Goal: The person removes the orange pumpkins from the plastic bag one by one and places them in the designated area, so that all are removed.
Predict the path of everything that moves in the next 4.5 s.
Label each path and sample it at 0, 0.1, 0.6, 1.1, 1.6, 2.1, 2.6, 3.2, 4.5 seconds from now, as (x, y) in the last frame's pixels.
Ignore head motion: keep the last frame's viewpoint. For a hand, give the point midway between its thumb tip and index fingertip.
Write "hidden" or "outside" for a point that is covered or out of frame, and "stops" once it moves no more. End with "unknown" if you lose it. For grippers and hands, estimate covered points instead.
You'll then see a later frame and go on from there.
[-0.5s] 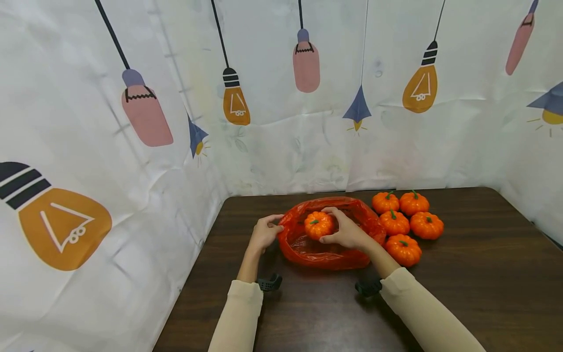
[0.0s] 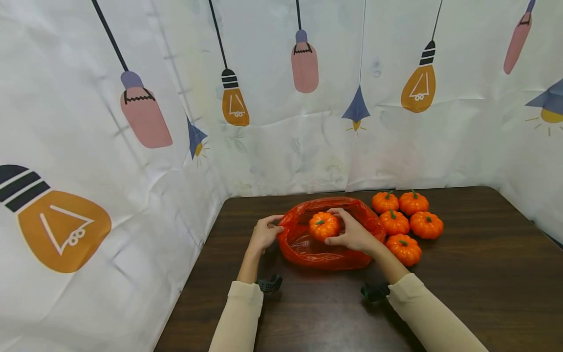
small orange pumpkin: (324, 227) (325, 227) (330, 228) (337, 230) (348, 231) (363, 230) (382, 229) (405, 227) (444, 247)
right hand: (318, 227) (319, 227) (324, 228) (332, 232) (343, 233) (359, 232) (379, 230) (403, 229) (446, 246)

